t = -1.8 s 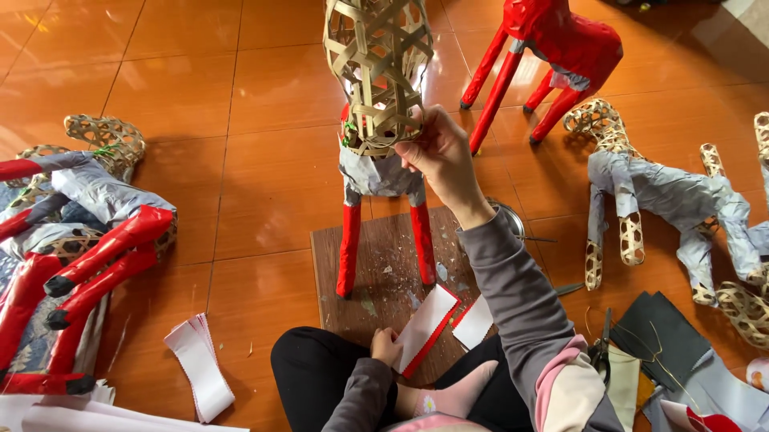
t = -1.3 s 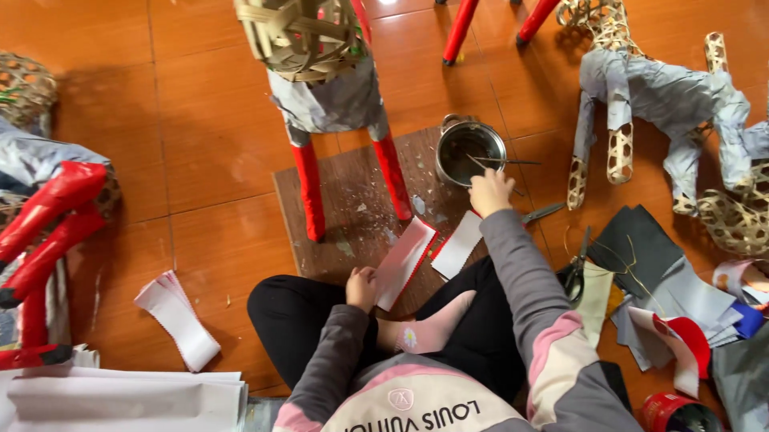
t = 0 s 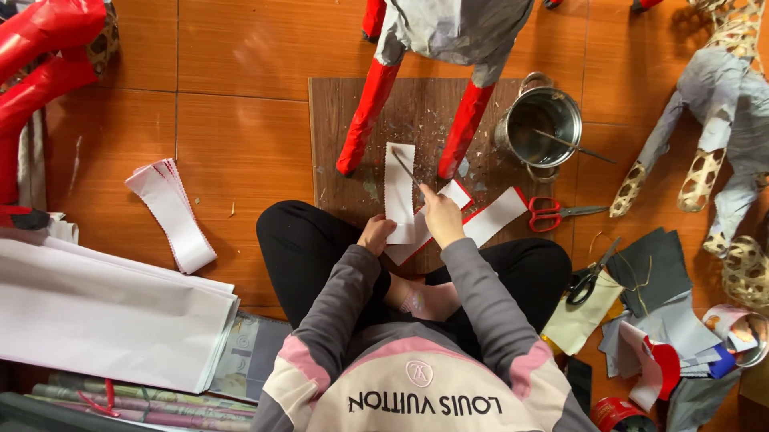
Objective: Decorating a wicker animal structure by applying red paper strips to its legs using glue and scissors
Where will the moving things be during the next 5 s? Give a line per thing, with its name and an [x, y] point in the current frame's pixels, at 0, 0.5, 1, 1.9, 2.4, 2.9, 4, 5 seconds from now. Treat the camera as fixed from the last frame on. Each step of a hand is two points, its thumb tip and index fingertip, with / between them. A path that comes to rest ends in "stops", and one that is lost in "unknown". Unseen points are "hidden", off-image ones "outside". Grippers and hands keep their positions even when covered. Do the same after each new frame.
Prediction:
wooden glue stick: [408, 172] [403, 252] [431, 212] [423, 182] [538, 161] [569, 161] stops
red and white paper strip: [399, 193] [394, 187] [393, 186] [396, 186] [400, 175] [422, 131] [438, 19] [433, 10]
left hand: [398, 222]/[390, 216] [394, 216]/[386, 216] [390, 214]/[383, 214] [383, 235]/[399, 224] [397, 214]/[397, 207] [387, 116]/[386, 111] outside outside
right hand: [428, 199]/[420, 184] [427, 286]/[419, 274] [447, 250]/[444, 224] [426, 206]/[422, 182] [534, 197]/[536, 189] [463, 166]/[468, 160] outside [526, 8]/outside

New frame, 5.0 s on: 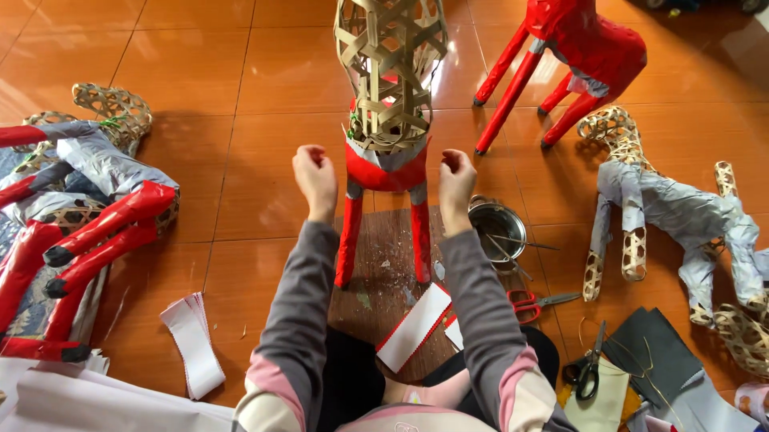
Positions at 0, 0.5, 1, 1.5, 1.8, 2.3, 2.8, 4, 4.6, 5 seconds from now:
wooden glue stick: [506, 256] [506, 256] [502, 253] [499, 251] [477, 259] [475, 295] [395, 286] [391, 286] [405, 296] [496, 270]
red and white paper strip: [413, 328] [413, 328] [413, 328] [431, 324] [416, 312] [393, 307] [392, 309] [391, 310] [393, 309] [394, 295]
left hand: [323, 164]/[323, 152] [347, 138]/[355, 128] [336, 241]/[333, 234] [407, 357]/[393, 340] [409, 345]/[393, 322] [402, 327]/[382, 314] [394, 335]/[388, 330] [387, 338]/[389, 341] [383, 357]/[392, 344] [383, 330]/[386, 322]
right hand: [445, 168]/[444, 151] [432, 178]/[423, 135] [464, 225]/[461, 202] [501, 279]/[500, 262] [475, 288]/[480, 276] [485, 317]/[474, 316] [411, 312]/[404, 298] [404, 319]/[398, 299] [418, 332]/[412, 308] [505, 309]/[503, 293]

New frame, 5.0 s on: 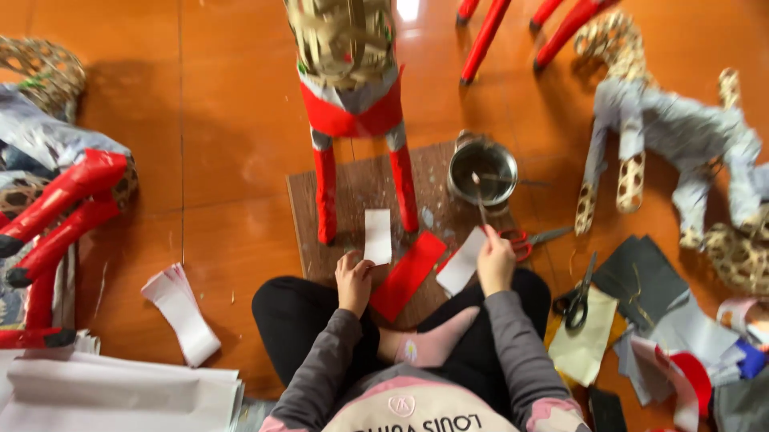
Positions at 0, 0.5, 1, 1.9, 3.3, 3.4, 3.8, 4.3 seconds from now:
wooden glue stick: [481, 203] [484, 194] [484, 194] [484, 194] [484, 194] [484, 194] [477, 179] [451, 193]
red and white paper strip: [377, 238] [377, 215] [342, 99] [357, 108] [345, 89] stops
red and white paper strip: hidden hidden hidden hidden hidden hidden [408, 272] [394, 254]
left hand: [370, 272]/[372, 265] [344, 210]/[345, 197] [258, 70]/[282, 82] [299, 39]/[304, 22] [405, 257]/[392, 256] [381, 260]/[379, 245] [390, 280]/[388, 268] [378, 268]/[374, 263]
right hand: [490, 241]/[487, 225] [405, 229]/[402, 218] [409, 60]/[407, 65] [402, 67]/[382, 76] [401, 270]/[396, 252] [409, 253]/[405, 242] [462, 202]/[464, 192] [451, 223]/[455, 209]

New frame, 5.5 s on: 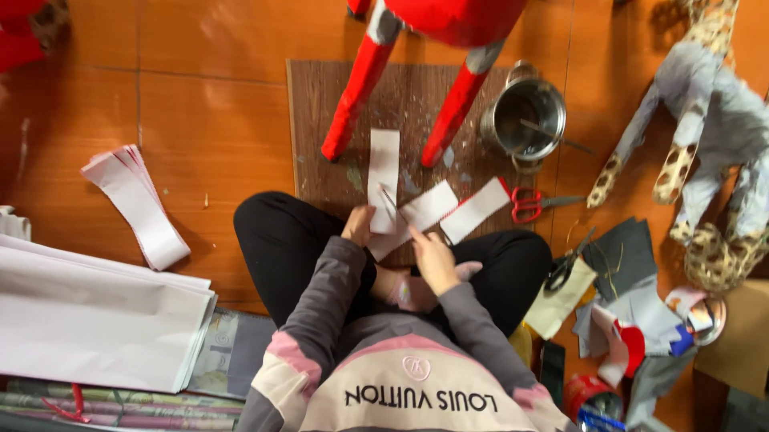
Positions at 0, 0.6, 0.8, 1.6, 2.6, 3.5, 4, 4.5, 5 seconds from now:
wooden glue stick: [395, 208] [411, 202] [388, 155] [401, 187] hidden hidden hidden [622, 180] [622, 180]
red and white paper strip: [383, 181] [376, 175] [376, 177] [377, 175] [450, 15] outside outside outside outside
left hand: [373, 207]/[376, 207] [369, 200]/[365, 203] [370, 201]/[368, 202] [366, 221]/[377, 211] outside outside outside outside outside
right hand: [416, 244]/[410, 228] [426, 244]/[423, 217] [405, 198]/[396, 172] [409, 209]/[405, 186] [596, 45]/[600, 43] outside outside outside outside

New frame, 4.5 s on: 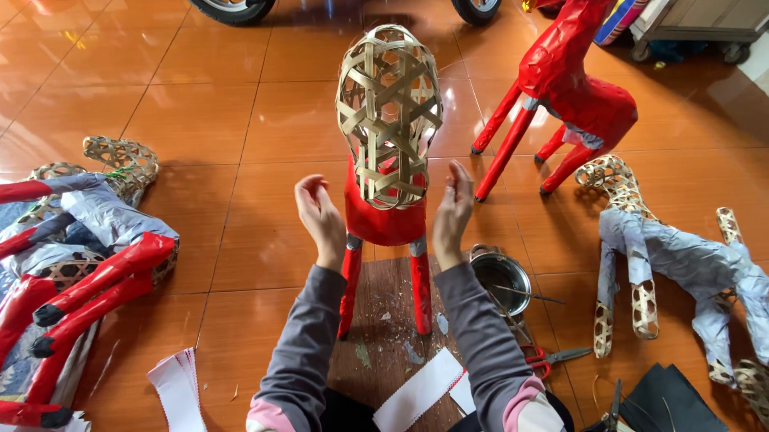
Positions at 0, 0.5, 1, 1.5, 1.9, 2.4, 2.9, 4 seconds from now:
wooden glue stick: [515, 324] [515, 324] [515, 324] [515, 324] [515, 324] [511, 310] [482, 324] [357, 356]
red and white paper strip: [418, 390] [418, 390] [418, 390] [418, 390] [426, 391] [427, 395] [391, 372] [381, 357]
left hand: [317, 187]/[320, 177] [343, 177]/[357, 161] [342, 175]/[361, 162] [310, 186]/[312, 168] [411, 390]/[394, 377] [398, 411]/[395, 398] [383, 392]/[379, 375] [387, 393]/[389, 390]
right hand: [451, 182]/[452, 162] [428, 179]/[420, 160] [428, 182]/[413, 164] [459, 174]/[423, 163] [418, 367]/[411, 370] [510, 331]/[508, 321] [484, 345]/[470, 348] [412, 385]/[404, 366]

